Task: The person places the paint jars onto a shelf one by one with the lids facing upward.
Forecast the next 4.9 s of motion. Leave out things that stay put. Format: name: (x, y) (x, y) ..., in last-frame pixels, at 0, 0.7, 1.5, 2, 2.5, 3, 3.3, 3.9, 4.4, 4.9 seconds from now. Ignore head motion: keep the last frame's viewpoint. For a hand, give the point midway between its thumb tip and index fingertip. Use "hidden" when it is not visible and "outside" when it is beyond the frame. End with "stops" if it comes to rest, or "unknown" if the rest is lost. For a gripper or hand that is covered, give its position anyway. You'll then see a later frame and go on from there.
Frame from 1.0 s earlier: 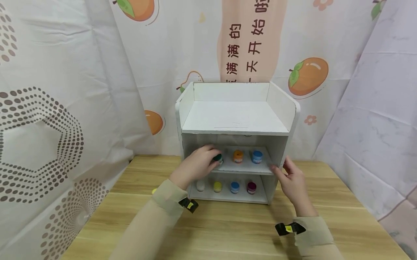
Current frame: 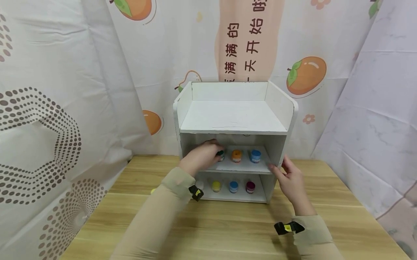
left hand: (226, 157) (228, 158) (224, 153) (212, 167) (195, 178) (185, 181) (185, 186) (181, 202) (178, 209) (186, 211)

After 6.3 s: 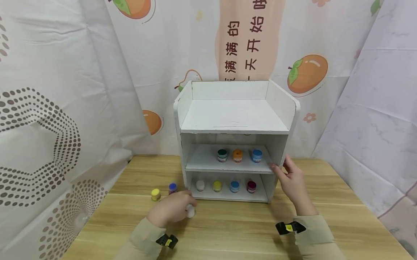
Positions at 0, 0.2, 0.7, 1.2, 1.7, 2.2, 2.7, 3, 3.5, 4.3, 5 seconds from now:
paint jar with white lid: (190, 211) (190, 211) (190, 211) (190, 210) (191, 210) (191, 210) (191, 210) (189, 209) (184, 204) (193, 190) (203, 170)
left hand: (194, 213) (195, 212) (195, 209) (194, 214) (197, 211) (196, 215) (197, 215) (196, 213) (192, 205) (200, 193) (208, 172)

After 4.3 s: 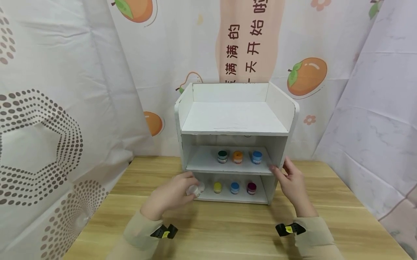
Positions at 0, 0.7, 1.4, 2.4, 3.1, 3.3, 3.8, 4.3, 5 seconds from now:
paint jar with white lid: (194, 191) (203, 171) (208, 157) (206, 157) stops
left hand: (201, 193) (209, 173) (211, 158) (208, 157) (212, 153) (215, 154) (201, 162) (180, 167) (165, 170)

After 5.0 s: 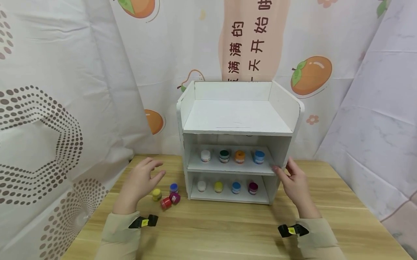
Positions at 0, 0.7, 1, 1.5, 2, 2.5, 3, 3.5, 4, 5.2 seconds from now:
paint jar with yellow lid: (156, 194) (156, 194) (158, 197) (156, 196) (152, 195) (153, 195) (153, 194) (153, 193) (153, 193) (155, 185)
left hand: (166, 170) (164, 182) (163, 189) (161, 193) (156, 193) (155, 195) (157, 194) (157, 193) (158, 194) (162, 187)

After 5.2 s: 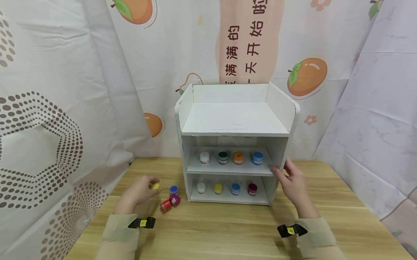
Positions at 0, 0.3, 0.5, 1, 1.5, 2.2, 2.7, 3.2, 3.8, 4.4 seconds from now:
paint jar with yellow lid: (154, 187) (159, 184) (162, 185) (181, 190) (211, 186) (240, 155) (249, 127) (258, 116) (264, 118) (266, 118)
left hand: (161, 189) (166, 186) (169, 186) (188, 193) (220, 188) (248, 156) (257, 127) (266, 116) (271, 118) (272, 116)

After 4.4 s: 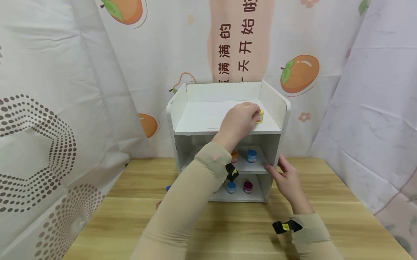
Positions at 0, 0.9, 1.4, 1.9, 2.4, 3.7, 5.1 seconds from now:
left hand: (264, 114) (248, 121) (217, 138) (181, 154) (160, 160) (166, 191) (162, 208)

